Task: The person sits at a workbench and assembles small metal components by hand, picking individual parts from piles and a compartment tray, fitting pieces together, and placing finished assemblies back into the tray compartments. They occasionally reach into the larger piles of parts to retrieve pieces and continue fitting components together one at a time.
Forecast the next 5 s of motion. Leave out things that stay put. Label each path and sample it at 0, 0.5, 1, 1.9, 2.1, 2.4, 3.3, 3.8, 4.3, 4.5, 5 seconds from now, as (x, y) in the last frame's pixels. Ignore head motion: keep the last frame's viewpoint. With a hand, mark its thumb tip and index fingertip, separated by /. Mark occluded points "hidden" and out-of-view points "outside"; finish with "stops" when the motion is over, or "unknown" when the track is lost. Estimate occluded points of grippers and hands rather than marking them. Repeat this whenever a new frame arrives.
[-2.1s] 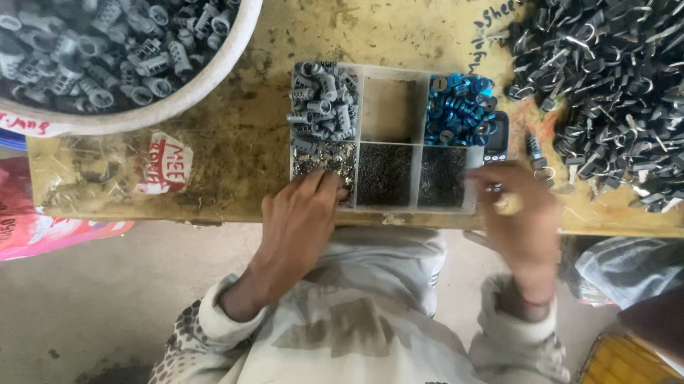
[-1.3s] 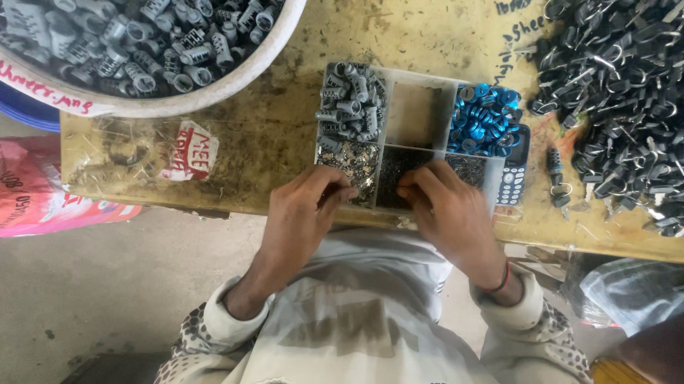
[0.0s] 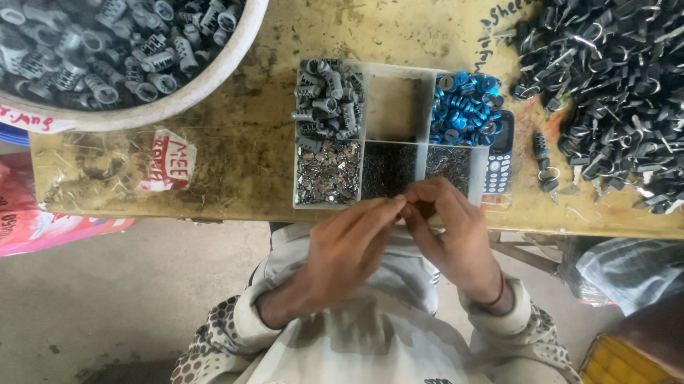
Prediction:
left hand: (386, 222)/(397, 197) (394, 242)/(401, 238) (387, 218)/(391, 214) (390, 218)/(397, 211) (389, 224)/(392, 213) (390, 234)/(396, 227) (338, 225)/(339, 222) (377, 227)/(376, 226) (377, 224)/(371, 225) (380, 230)/(372, 230) (394, 234)/(390, 213)
right hand: (411, 209)/(414, 195) (420, 228)/(428, 205) (443, 189)/(450, 179) (409, 226)/(417, 217) (408, 228)/(414, 217) (407, 230)/(403, 228) (326, 158)/(327, 139) (405, 225)/(389, 201) (404, 216)/(394, 209) (408, 221)/(394, 212) (396, 229)/(401, 206)

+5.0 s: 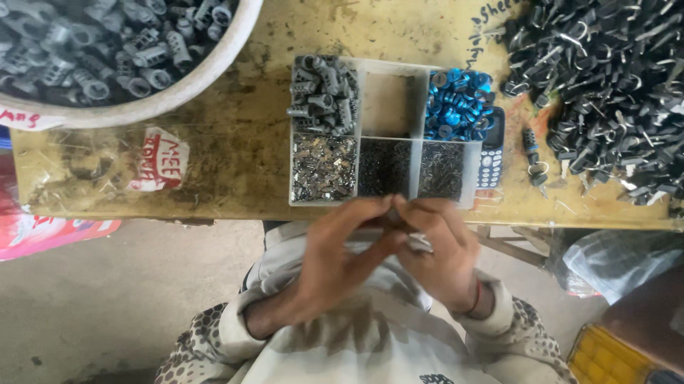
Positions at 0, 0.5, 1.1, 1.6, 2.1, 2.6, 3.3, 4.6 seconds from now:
lock cylinder with keys on a ring: (533, 157) (533, 157) (533, 157) (533, 157) (533, 157) (533, 157) (538, 187) hidden
blue metal cap: hidden hidden hidden (416, 222) (407, 226) (398, 230) (402, 221) hidden
left hand: (390, 230)/(386, 209) (391, 235)/(398, 226) (388, 243)/(397, 237) (392, 241)/(399, 227) (381, 249)/(394, 232) (396, 237)/(401, 217) (399, 225)/(410, 204) (353, 218)/(360, 222)
right hand: (392, 225)/(396, 202) (470, 139)/(473, 135) (448, 142)/(453, 128) (430, 235)/(417, 212) (414, 234)/(414, 210) (511, 199)/(511, 188) (528, 199)/(542, 181) (485, 136)/(518, 110)

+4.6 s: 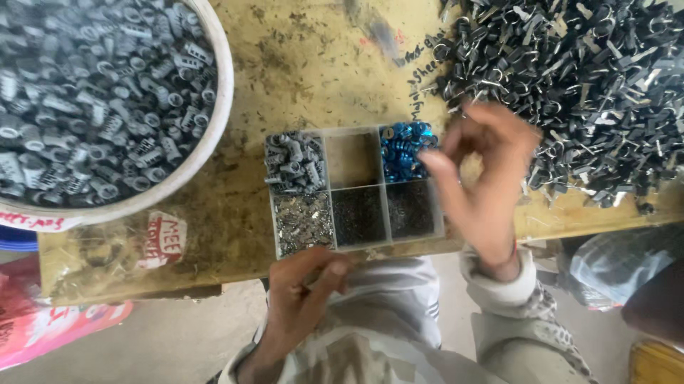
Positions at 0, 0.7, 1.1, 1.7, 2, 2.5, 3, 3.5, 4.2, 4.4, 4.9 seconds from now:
left hand: (339, 264)/(347, 267) (311, 237)/(302, 231) (335, 241)/(336, 229) (363, 234)/(365, 220) (362, 234)/(361, 222) (349, 235)/(350, 230) (353, 240)/(352, 233) (352, 240)/(353, 233) (366, 248)/(369, 242) (374, 252)/(379, 246) (373, 253)/(379, 244)
right hand: (428, 175)/(450, 150) (371, 230)/(368, 220) (375, 220)/(378, 211) (382, 222)/(372, 230) (375, 229)/(375, 225) (416, 222)/(419, 215) (417, 218)/(418, 209) (417, 213)/(418, 208) (417, 226)/(416, 221) (387, 252)/(399, 245) (393, 254)/(393, 249)

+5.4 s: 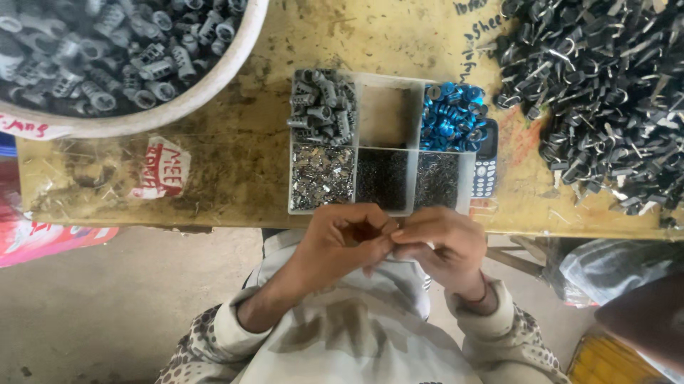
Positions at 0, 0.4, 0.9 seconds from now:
left hand: (387, 243)/(390, 242) (375, 246)/(379, 241) (380, 231)/(377, 230)
right hand: (397, 245)/(405, 231) (326, 100)/(351, 81) (399, 224)/(390, 203)

